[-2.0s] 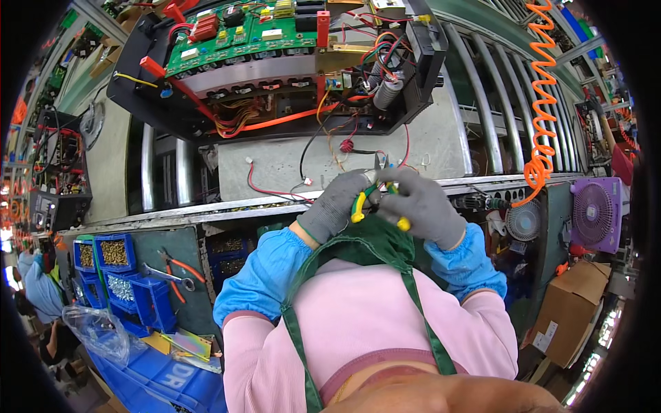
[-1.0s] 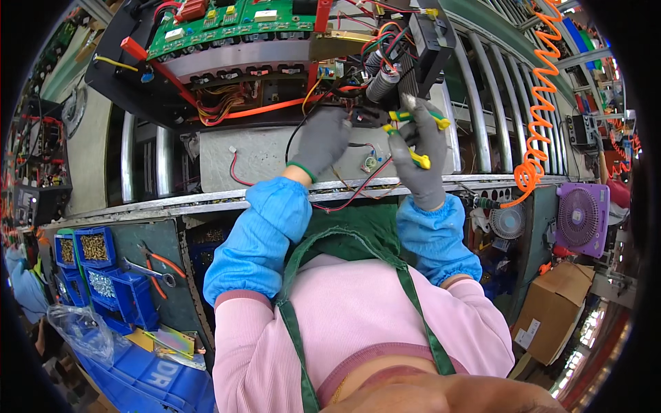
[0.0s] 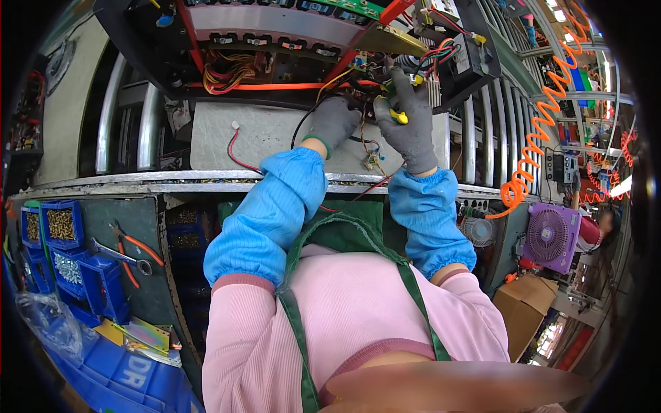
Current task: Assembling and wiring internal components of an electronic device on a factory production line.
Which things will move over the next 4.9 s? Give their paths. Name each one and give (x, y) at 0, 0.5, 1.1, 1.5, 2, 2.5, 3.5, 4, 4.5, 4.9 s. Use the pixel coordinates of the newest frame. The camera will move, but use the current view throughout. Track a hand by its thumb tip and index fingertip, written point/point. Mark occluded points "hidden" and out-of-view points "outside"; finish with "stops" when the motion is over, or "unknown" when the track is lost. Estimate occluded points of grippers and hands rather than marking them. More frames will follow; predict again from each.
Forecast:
yellow-green handled pliers: (398, 95) (388, 83) (381, 108) (371, 106) (373, 109) (360, 108) (364, 104) (366, 99) (397, 112) (411, 145)
left hand: (361, 114)/(350, 106) (354, 108)/(347, 108) (361, 116)/(354, 106) (361, 108)/(354, 98) (356, 110)/(353, 105) (359, 112)/(358, 107) (359, 110)/(359, 105) (362, 97)/(362, 99) (355, 107)/(354, 107) (360, 107)/(345, 99)
right hand: (378, 102)/(390, 71) (371, 91)/(381, 64) (374, 116)/(369, 90) (369, 120)/(351, 89) (367, 119)/(368, 83) (356, 114)/(345, 78) (365, 110)/(345, 82) (367, 110)/(340, 84) (397, 118)/(389, 85) (402, 157)/(424, 132)

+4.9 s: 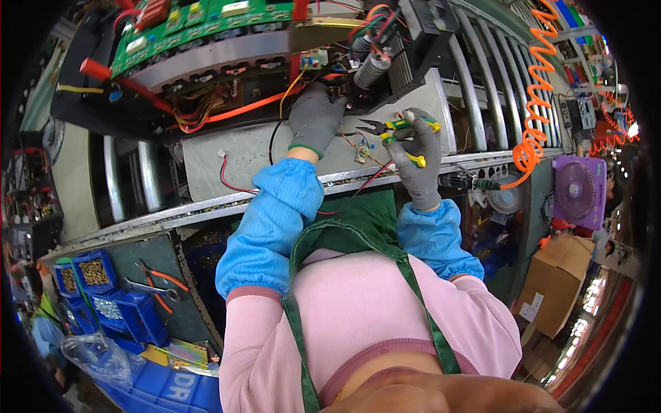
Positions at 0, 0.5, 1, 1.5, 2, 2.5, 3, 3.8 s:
yellow-green handled pliers: (396, 130) (412, 147) (357, 160) (366, 161) (388, 145) (358, 138) stops
left hand: (341, 100)/(325, 96) (334, 106)/(319, 99) (358, 140)/(362, 142) (362, 137)/(362, 138) (320, 97)/(315, 92) (327, 91)/(319, 90) (326, 105)/(319, 106) (335, 102)/(333, 104)
right hand: (391, 144)/(407, 113) (410, 160)/(425, 132) (404, 159)/(373, 141) (408, 177)/(368, 169) (388, 172)/(394, 152) (365, 161)/(365, 140) (341, 87)/(336, 77) (337, 84)/(344, 72)

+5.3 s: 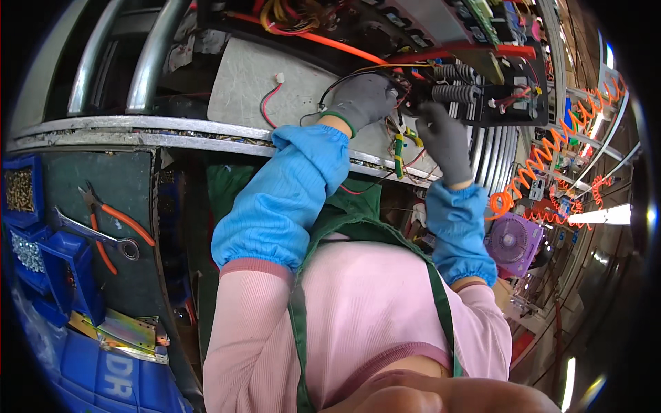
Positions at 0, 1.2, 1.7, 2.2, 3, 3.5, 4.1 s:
yellow-green handled pliers: (401, 139) (454, 155) (421, 146) (410, 153) (478, 149) (487, 149) (449, 129)
red wire coil with lead: hidden hidden (424, 122) (421, 118) (443, 125) (446, 119) (319, 110)
left hand: (394, 96)/(384, 93) (408, 93)/(407, 81) (418, 108)/(417, 102) (414, 124)/(414, 103) (341, 81)/(345, 65) (347, 100)/(356, 64) (326, 110)/(319, 80)
right hand: (419, 120)/(424, 113) (463, 168)/(459, 140) (418, 150)/(403, 112) (415, 166)/(397, 151) (470, 154)/(473, 142) (470, 151)/(464, 139) (459, 131)/(438, 109)

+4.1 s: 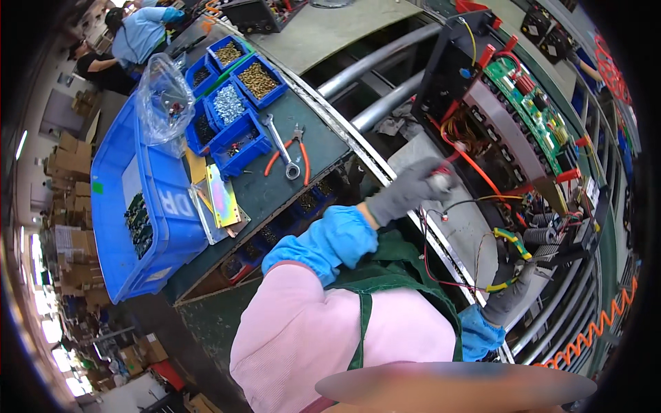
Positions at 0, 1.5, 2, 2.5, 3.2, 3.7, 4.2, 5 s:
yellow-green handled pliers: (522, 256) (495, 238) (535, 252) (544, 268) (538, 267) (521, 252) (531, 279) (412, 184)
red wire coil with lead: (442, 173) hidden (507, 273) (511, 270) (286, 160) (154, 109) hidden hidden
left hand: (447, 184)/(452, 171) (476, 246)/(487, 239) (474, 225)/(482, 227) (489, 238)/(506, 207) (411, 159)/(417, 155) (138, 104)/(148, 95) (224, 41)/(217, 28) (406, 197)/(412, 185)
right hand: (531, 265)/(522, 243) (507, 250)/(490, 245) (536, 265)/(526, 261) (539, 274)/(531, 263) (540, 276)/(528, 260) (526, 258)/(513, 253) (532, 285)/(521, 276) (469, 282)/(493, 265)

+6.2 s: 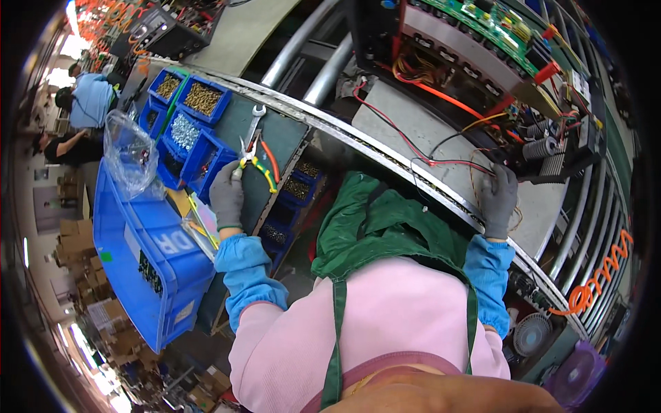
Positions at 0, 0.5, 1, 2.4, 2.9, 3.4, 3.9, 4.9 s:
yellow-green handled pliers: (250, 160) (233, 189) (244, 192) stops
steel combination wrench: (252, 130) (252, 130) (252, 129) (422, 145) (502, 208) (515, 184) stops
long red-black wire with white connectors: (439, 162) (426, 154) (480, 156) (483, 184) stops
left hand: (237, 170)/(236, 163) (222, 193)/(220, 182) (249, 149)/(244, 142) (424, 145)/(431, 146) (473, 182)/(483, 177) (472, 170)/(476, 166) (471, 164)/(475, 158) (488, 159)/(482, 145)
right hand: (488, 178)/(494, 165) (429, 154)/(429, 136) (492, 170)/(495, 163) (428, 200)/(437, 175) (487, 238)/(500, 229) (498, 215)/(507, 200) (482, 184)/(492, 186) (496, 214)/(509, 201)

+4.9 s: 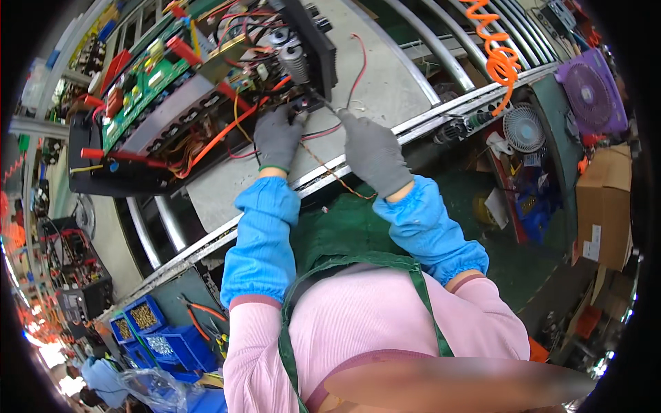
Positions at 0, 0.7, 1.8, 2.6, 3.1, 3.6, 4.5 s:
steel combination wrench: (326, 105) (334, 108) (335, 112) (345, 114) (333, 108) (322, 103) (339, 114)
left hand: (303, 115)/(289, 114) (313, 118)/(295, 114) (279, 40)/(268, 40) (273, 28)/(270, 35) (272, 28)/(268, 34) (261, 28)/(258, 35) (285, 38)/(275, 36)
right hand: (351, 138)/(346, 117) (362, 144)/(352, 115) (358, 149)/(349, 119) (375, 136)/(363, 119) (321, 96)/(328, 94) (353, 143)/(344, 117) (354, 152)/(350, 123)

